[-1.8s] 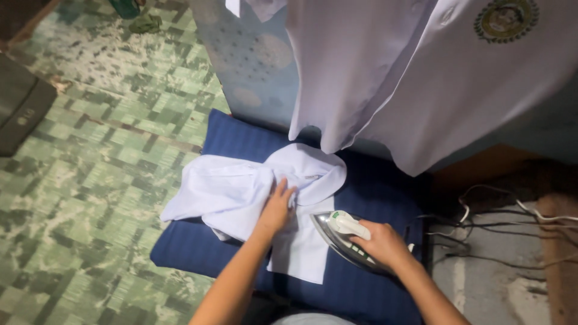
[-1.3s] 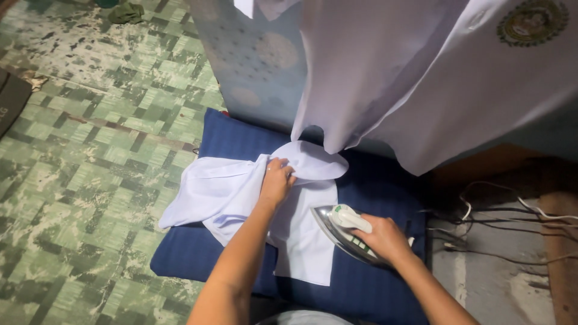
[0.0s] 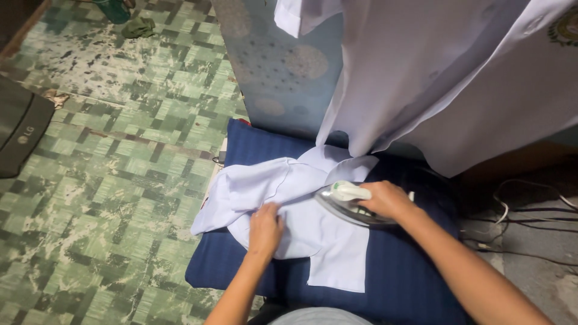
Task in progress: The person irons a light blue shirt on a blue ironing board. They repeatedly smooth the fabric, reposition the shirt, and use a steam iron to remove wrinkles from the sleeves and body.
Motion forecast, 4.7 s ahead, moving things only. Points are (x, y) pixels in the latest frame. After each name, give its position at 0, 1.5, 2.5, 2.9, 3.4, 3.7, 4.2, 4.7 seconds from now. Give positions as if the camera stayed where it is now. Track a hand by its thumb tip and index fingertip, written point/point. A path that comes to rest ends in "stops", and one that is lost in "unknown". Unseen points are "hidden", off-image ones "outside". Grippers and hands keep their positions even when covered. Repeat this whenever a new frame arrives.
white steam iron: (359, 204) (380, 209) (378, 204) (322, 206) (365, 205) (373, 204) (308, 209) (374, 204)
left hand: (277, 216)/(276, 203) (245, 215)/(246, 209) (238, 231)/(224, 224) (237, 231)/(227, 225) (237, 230)/(223, 223) stops
right hand: (357, 204)/(357, 194) (374, 212)/(378, 202) (373, 206)/(375, 197) (316, 212)/(319, 202) (357, 209)/(363, 196) (365, 208)/(371, 197) (303, 215)/(307, 206) (366, 208)/(372, 198)

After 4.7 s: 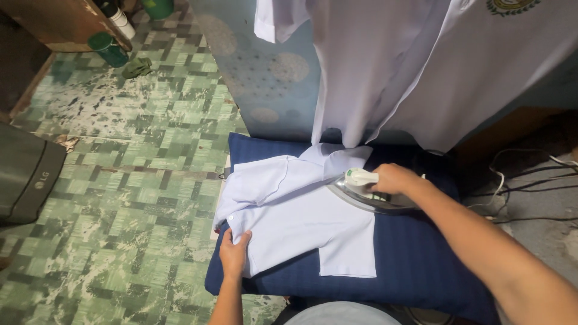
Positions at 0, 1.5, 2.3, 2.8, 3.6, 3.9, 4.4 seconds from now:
light blue shirt: (296, 209) (294, 219) (301, 223) (294, 246) outside outside outside
white steam iron: (375, 190) (430, 177) (436, 192) (421, 199) stops
left hand: (249, 232)/(235, 228) (244, 218)/(223, 205) (334, 202)/(329, 197) (296, 221)/(295, 210) outside outside outside
right hand: (367, 193)/(371, 183) (450, 182)/(452, 177) (440, 207)/(442, 198) (394, 243)/(396, 229) (183, 276)/(178, 278) outside outside

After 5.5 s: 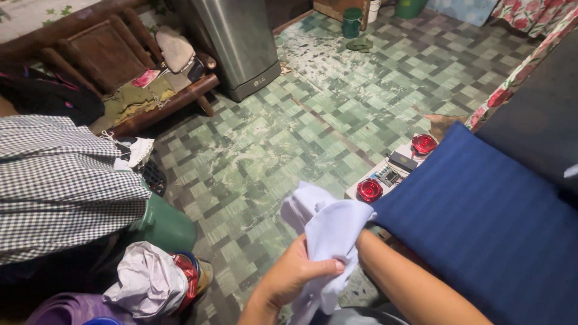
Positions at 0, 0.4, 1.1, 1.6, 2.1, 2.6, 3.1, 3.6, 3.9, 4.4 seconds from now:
light blue shirt: (327, 242) (333, 255) (344, 244) (472, 138) (499, 188) (475, 207) (473, 208) (478, 213) (476, 210) (495, 214)
left hand: (340, 265)/(340, 232) (341, 265)/(342, 228) (315, 223)/(316, 198) (449, 61)/(439, 33) (415, 219)/(418, 204) (430, 220)/(421, 209) (410, 223)/(411, 218) (510, 305)/(516, 276) (508, 300)/(513, 278) (464, 241)/(458, 228)
right hand: (306, 214)/(296, 209) (307, 236)/(295, 233) (390, 261)/(373, 255) outside outside (562, 291)/(562, 283) (577, 275)/(572, 280) (565, 274)/(566, 273) (557, 294)/(570, 289) (577, 323)/outside

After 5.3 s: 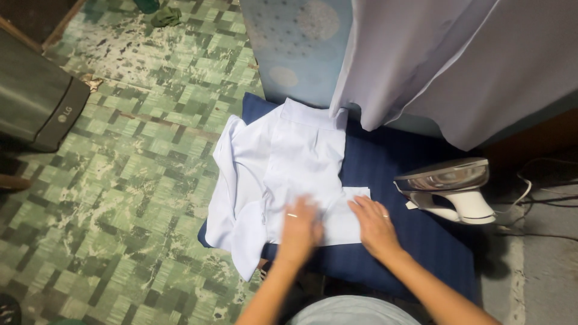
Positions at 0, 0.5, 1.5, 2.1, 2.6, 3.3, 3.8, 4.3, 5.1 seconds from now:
white steam iron: (446, 191) (446, 191) (407, 204) (381, 203) (358, 234) (337, 246) (358, 200) (338, 240) (362, 237)
left hand: (315, 225)/(313, 204) (347, 261)/(341, 230) (297, 245)/(296, 243) (303, 236)/(302, 233) (291, 239)/(289, 238) (286, 239)/(285, 237) stops
right hand: (360, 220)/(352, 203) (348, 212)/(352, 188) (411, 206)/(413, 206) (372, 187)/(375, 193) (348, 217)/(351, 224) (336, 222)/(339, 229) (361, 173)/(363, 182) (336, 220)/(339, 226) (364, 221)/(364, 221)

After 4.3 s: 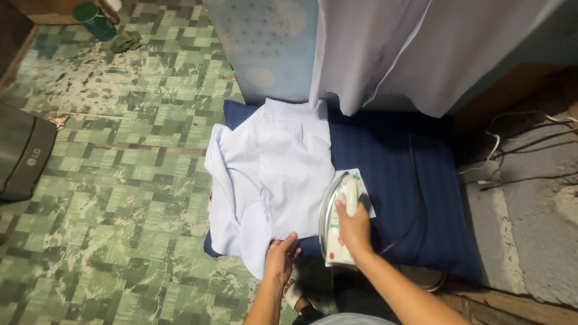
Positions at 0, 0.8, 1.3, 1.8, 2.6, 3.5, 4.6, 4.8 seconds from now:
white steam iron: (343, 219) (365, 213) (359, 180) (395, 222) (346, 205) (353, 181) (357, 225) (353, 228)
right hand: (337, 202)/(341, 207) (363, 197)/(363, 198) (360, 168)/(359, 169) (387, 211)/(387, 209) (345, 182)/(345, 192) (352, 156)/(352, 167) (354, 226)/(352, 218) (351, 229)/(351, 225)

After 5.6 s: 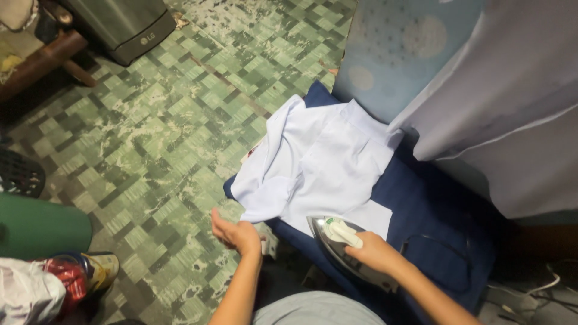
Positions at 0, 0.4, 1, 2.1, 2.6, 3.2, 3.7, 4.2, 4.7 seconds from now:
white steam iron: (350, 252) (330, 234) (320, 224) (323, 240) (310, 207) (310, 212) (315, 237) (309, 189) (319, 222)
left hand: (241, 224)/(219, 212) (308, 174)/(295, 159) (297, 165)/(294, 169) (279, 174)/(276, 173) (280, 172)/(275, 173) (281, 192)/(276, 186) stops
right hand: (346, 249)/(349, 247) (326, 234)/(331, 233) (316, 217)/(320, 219) (316, 231)/(321, 234) (309, 201)/(311, 206) (309, 205)/(313, 210) (312, 228)/(316, 233) (308, 180)/(313, 188) (319, 214)/(320, 220)

